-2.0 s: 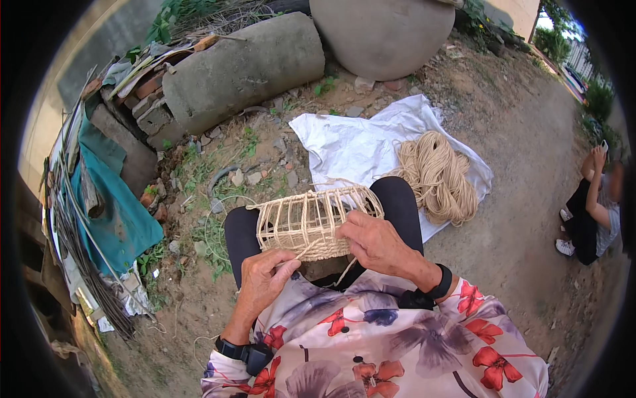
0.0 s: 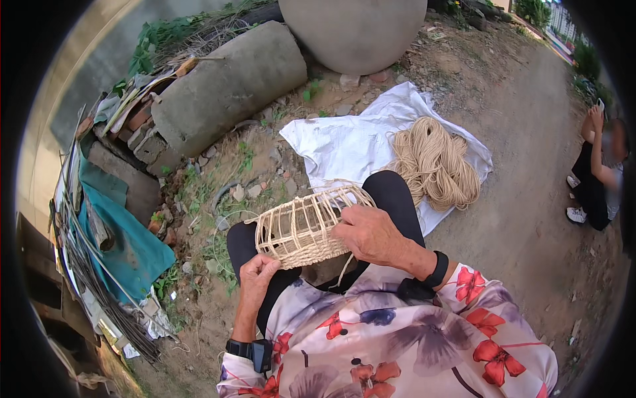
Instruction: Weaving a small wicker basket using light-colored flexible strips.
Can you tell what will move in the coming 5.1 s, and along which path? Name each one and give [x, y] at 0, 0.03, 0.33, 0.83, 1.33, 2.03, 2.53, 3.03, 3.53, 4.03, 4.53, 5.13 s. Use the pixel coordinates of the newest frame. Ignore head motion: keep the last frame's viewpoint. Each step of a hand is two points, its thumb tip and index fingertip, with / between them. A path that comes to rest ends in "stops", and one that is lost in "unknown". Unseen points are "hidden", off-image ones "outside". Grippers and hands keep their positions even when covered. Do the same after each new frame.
long beige weaving strand: [286, 255] [286, 254] [283, 258] [272, 272] [303, 296] [311, 271] [316, 272] [311, 275] [316, 272] [243, 263] [271, 265] [272, 259]
left hand: [279, 262]/[275, 269] [278, 262]/[275, 269] [275, 266]/[272, 272] [259, 263]/[253, 249] [286, 253]/[282, 237] [272, 254]/[267, 246] [277, 249]/[274, 248] [278, 249]/[265, 236] [257, 257]/[253, 247] [221, 261]/[223, 259] [268, 247]/[265, 248] [268, 251]/[254, 238]
right hand: [348, 234]/[338, 232] [348, 233]/[338, 231] [336, 239]/[328, 238] [278, 276]/[252, 238] [315, 247]/[322, 244] [320, 251]/[321, 244] [324, 249]/[322, 245] [325, 260]/[309, 256] [341, 228]/[334, 217] [349, 224]/[340, 219] [343, 209]/[334, 205] [297, 199]/[303, 200]

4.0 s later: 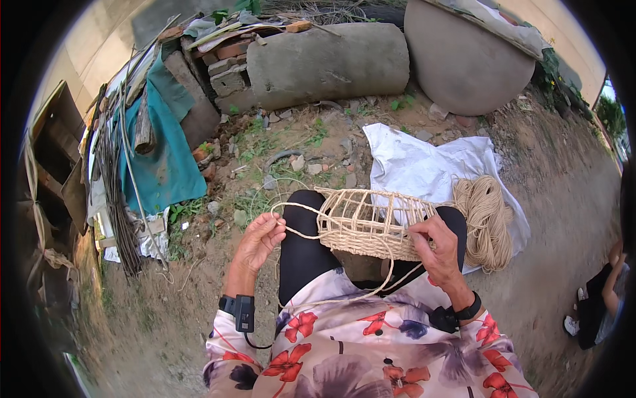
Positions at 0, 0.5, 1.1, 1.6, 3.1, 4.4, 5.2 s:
long beige weaving strand: [293, 229] [319, 243] [326, 238] [308, 234] [324, 224] [369, 268] [314, 232]
left hand: [272, 218]/[275, 216] [325, 225]/[321, 224] [327, 229]/[317, 210] [298, 222]/[299, 223] [326, 229]/[315, 211] [299, 217]/[304, 219] [312, 218]/[306, 224]
right hand: [418, 237]/[414, 230] [419, 222]/[415, 215] [384, 194]/[384, 198] [395, 195]/[395, 198] [408, 187]/[407, 202] [395, 188]/[396, 199] [422, 193]/[415, 202]

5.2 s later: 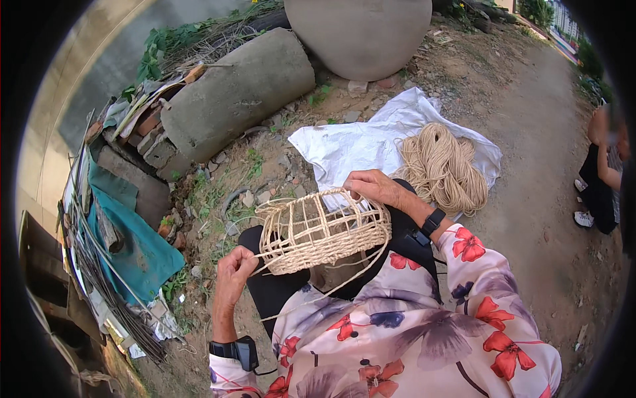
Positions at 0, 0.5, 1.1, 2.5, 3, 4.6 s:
small woven wicker basket: [325, 232] [320, 229] [322, 227] [321, 227] [328, 225] [305, 231]
long beige weaving strand: [261, 267] [249, 266] [247, 246] [414, 253] [238, 269] [262, 264]
left hand: [253, 257]/[252, 263] [236, 257]/[234, 257] [271, 262]/[271, 259] [269, 262]/[266, 258] [202, 286]/[200, 288] [258, 268]/[260, 270]
right hand: [347, 183]/[349, 193] [384, 228]/[392, 234] [399, 213]/[395, 210] [401, 214]/[396, 211] [409, 215]/[404, 212] [343, 228]/[333, 222]

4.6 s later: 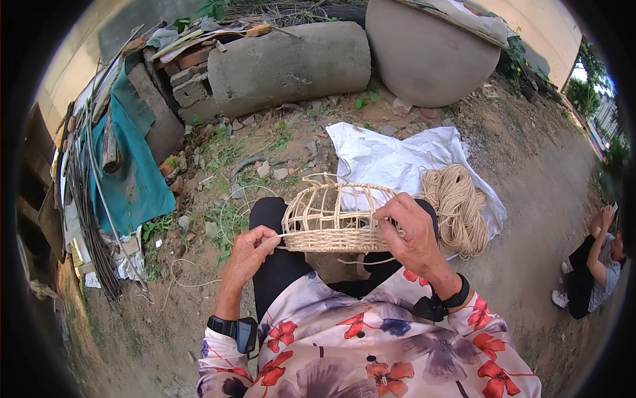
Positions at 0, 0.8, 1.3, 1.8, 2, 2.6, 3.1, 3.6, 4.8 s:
small woven wicker basket: [341, 218] [348, 227] [349, 227] [347, 228] [348, 228] [346, 231] [346, 232] [347, 233] [319, 232]
long beige weaving strand: [280, 236] [249, 272] [261, 263] [257, 264] [250, 226] [272, 254] [271, 253] [273, 239] [240, 247]
left hand: [277, 238]/[275, 241] [300, 236]/[300, 235] [241, 261]/[236, 264] [248, 250]/[251, 256] [262, 239]/[269, 239] [292, 241]/[294, 243] [291, 235]/[296, 244] [298, 239]/[295, 242] [256, 223]/[248, 213]
right hand: [388, 227]/[382, 218] [371, 193]/[372, 200] [374, 196]/[373, 199] [373, 196]/[373, 198] [373, 196]/[373, 199] [371, 199]/[371, 201] [372, 200]/[371, 201] [374, 201]/[373, 203] [367, 196]/[364, 201]

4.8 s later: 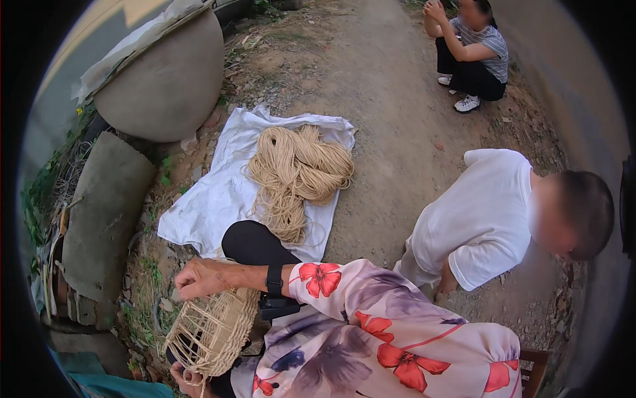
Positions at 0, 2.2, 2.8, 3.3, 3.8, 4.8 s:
small woven wicker basket: [212, 331] [228, 297] [228, 300] [226, 303] [226, 296] [208, 313]
long beige weaving strand: [203, 383] [203, 370] [242, 382] [246, 381] [205, 358] [194, 377]
left hand: [190, 362]/[180, 361] [191, 377]/[192, 375] [195, 348]/[193, 348] [198, 348]/[185, 343] [196, 369]/[188, 367] [188, 380]/[194, 378]
right hand: [186, 297]/[193, 297] [198, 259]/[203, 267] [197, 258]/[203, 268] [189, 261]/[196, 269] [190, 256]/[196, 263] [228, 205]/[236, 223]

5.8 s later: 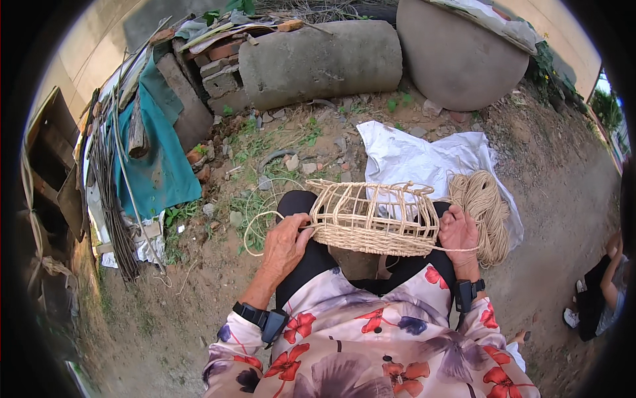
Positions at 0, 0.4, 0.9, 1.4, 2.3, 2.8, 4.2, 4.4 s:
long beige weaving strand: [258, 219] [251, 236] [297, 226] [288, 241] [287, 194] [290, 200] [335, 270] [334, 270]
left hand: [310, 232]/[307, 218] [202, 242]/[198, 239] [284, 226]/[285, 228] [268, 227]/[278, 225] [300, 223]/[300, 220] [319, 232]/[318, 230] [320, 228]/[321, 226] [319, 226]/[316, 226]
right hand: [470, 212]/[452, 207] [468, 215]/[453, 211] [464, 215]/[451, 211] [456, 211]/[451, 211] [367, 199]/[375, 192] [370, 205]/[378, 196] [400, 203]/[402, 209] [399, 205]/[401, 210]

